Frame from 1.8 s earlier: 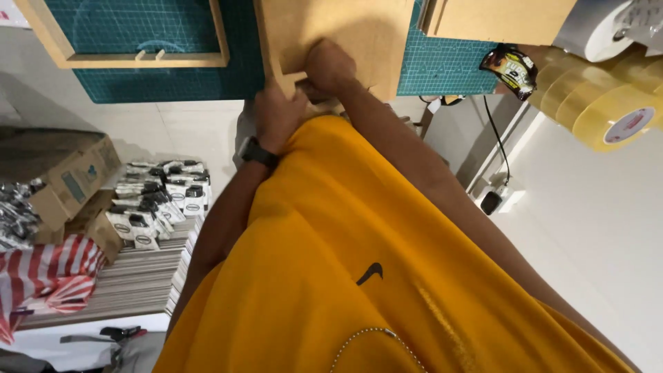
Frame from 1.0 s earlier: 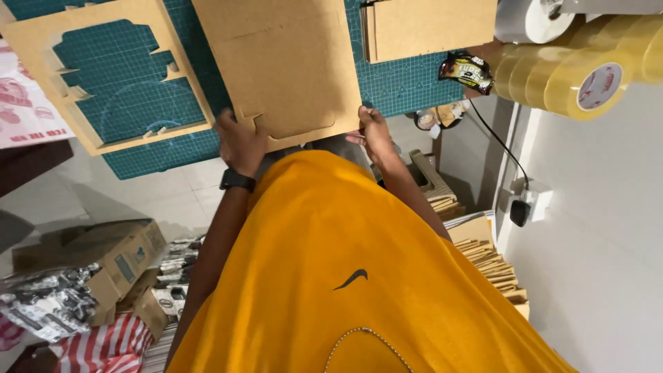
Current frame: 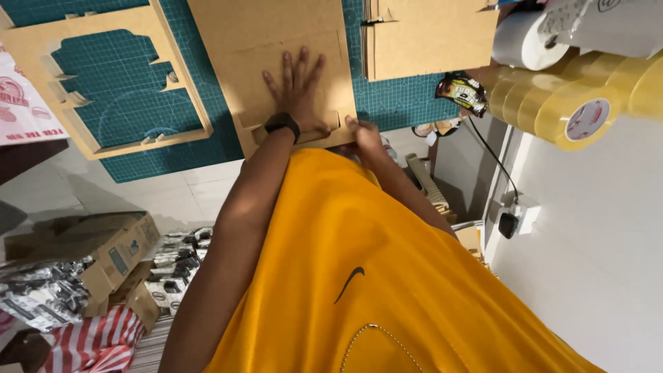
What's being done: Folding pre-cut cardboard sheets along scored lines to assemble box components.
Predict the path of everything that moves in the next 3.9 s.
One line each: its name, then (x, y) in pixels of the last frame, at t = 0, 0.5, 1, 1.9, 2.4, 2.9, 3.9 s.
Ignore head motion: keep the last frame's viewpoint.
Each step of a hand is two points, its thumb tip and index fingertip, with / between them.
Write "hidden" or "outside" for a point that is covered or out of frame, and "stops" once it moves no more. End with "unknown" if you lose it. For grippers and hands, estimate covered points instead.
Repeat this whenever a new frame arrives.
large pre-cut cardboard sheet: (275, 44) (279, 84) (285, 95) (268, 29) (263, 31) (267, 38) (270, 51)
notched cardboard box blank: (288, 85) (288, 97) (293, 106) (285, 89) (278, 91) (282, 93) (278, 101)
left hand: (332, 132)/(321, 57) (335, 124)/(319, 63) (340, 127)/(319, 66) (337, 68)/(271, 24) (333, 68)/(272, 24) (325, 73)/(271, 21) (330, 115)/(302, 50)
right hand: (347, 116)/(344, 125) (332, 117)/(339, 133) (338, 124)/(338, 125) (342, 82)/(348, 84) (330, 92)/(336, 83) (327, 77)/(337, 81) (330, 106)/(335, 120)

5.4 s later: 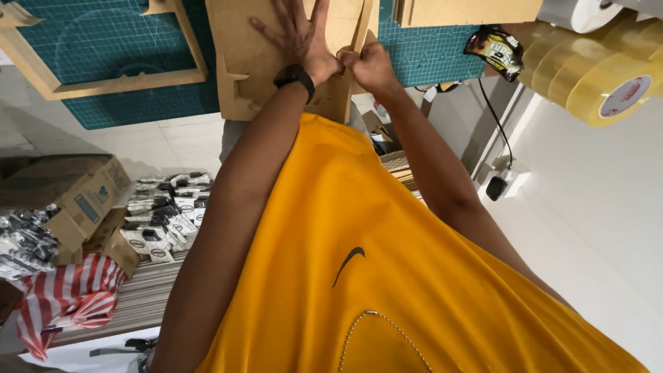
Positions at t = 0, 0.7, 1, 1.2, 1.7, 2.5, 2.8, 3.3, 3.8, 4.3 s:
large pre-cut cardboard sheet: (290, 31) (292, 25) (292, 25) (292, 18) outside outside outside outside outside outside
notched cardboard box blank: (290, 57) (290, 54) (291, 54) (295, 51) (301, 46) (303, 50) (301, 52) (301, 52) (302, 48) (303, 44)
left hand: (345, 60)/outside (339, 53)/outside (341, 61)/outside (348, 49)/outside (348, 30)/outside (284, 27)/outside (232, 7)/outside outside outside outside
right hand: (346, 57)/(356, 72) (337, 54)/(354, 74) (339, 43)/(347, 72) (354, 44)/(359, 52) (368, 41)/(349, 57) (366, 48)/(371, 52) (364, 57)/(376, 44) (299, 41)/(305, 58) (261, 9)/(278, 51) (257, 3)/(275, 42)

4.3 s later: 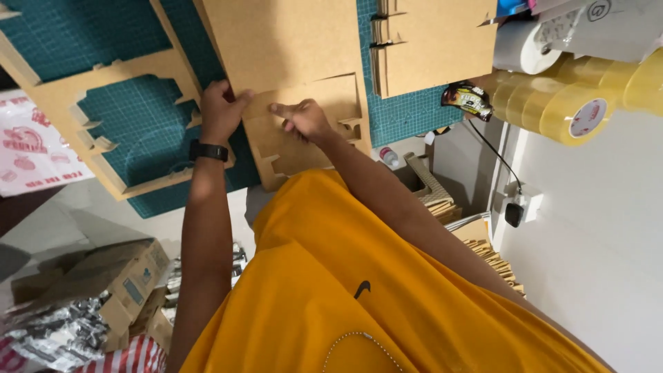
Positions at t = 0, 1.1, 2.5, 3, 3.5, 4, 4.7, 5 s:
large pre-cut cardboard sheet: (290, 70) (298, 80) (302, 83) (313, 95) (299, 81) stops
notched cardboard box blank: (306, 126) (308, 133) (313, 133) (316, 135) (314, 130) (311, 131) (309, 128) (307, 127)
left hand: (258, 92)/(245, 96) (260, 144)/(249, 135) (276, 145)/(271, 162) (274, 147)/(267, 164) (270, 141)/(265, 158) (269, 146)/(264, 162) (273, 150)/(267, 161) (271, 150)/(264, 166)
right hand: (268, 106)/(285, 129) (277, 109)/(288, 131) (271, 135)/(283, 139) (264, 136)/(285, 145) (275, 168)/(294, 165) (278, 159)/(290, 156) (282, 156)/(282, 154) (270, 155)/(287, 158)

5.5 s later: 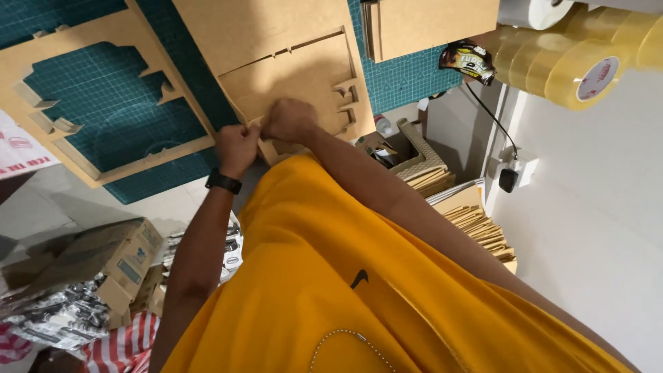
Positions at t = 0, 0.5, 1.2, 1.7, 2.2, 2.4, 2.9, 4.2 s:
large pre-cut cardboard sheet: (278, 46) (281, 54) (303, 93) (305, 110) (360, 102) (353, 90) (309, 117) (276, 41)
notched cardboard box blank: (293, 97) (295, 97) (303, 105) (305, 118) (307, 133) (312, 134) (266, 237) outside
left hand: (257, 128)/(253, 145) (263, 123)/(252, 143) (261, 128)/(243, 150) (248, 119)/(246, 146) (300, 145)/(298, 138) (301, 146)/(302, 135) (266, 250)/(262, 243) (325, 138)/(326, 126)
right hand: (259, 133)/(272, 130) (263, 139)/(274, 127) (265, 139)/(279, 123) (325, 179)/(316, 157) (323, 114)/(326, 113) (329, 99)/(333, 105) (325, 144)/(318, 137) (452, 10)/(453, 10)

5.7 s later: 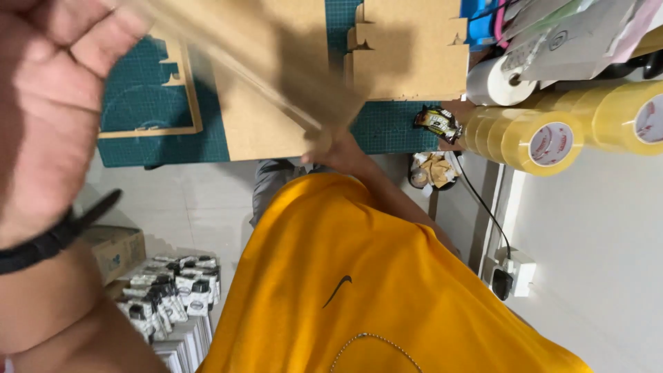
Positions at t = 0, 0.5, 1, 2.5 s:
large pre-cut cardboard sheet: (264, 62) (263, 77) (275, 76) (280, 108)
right hand: (294, 148)/(302, 99) (305, 125)/(310, 122) (311, 120)/(317, 121) (335, 168)/(326, 134)

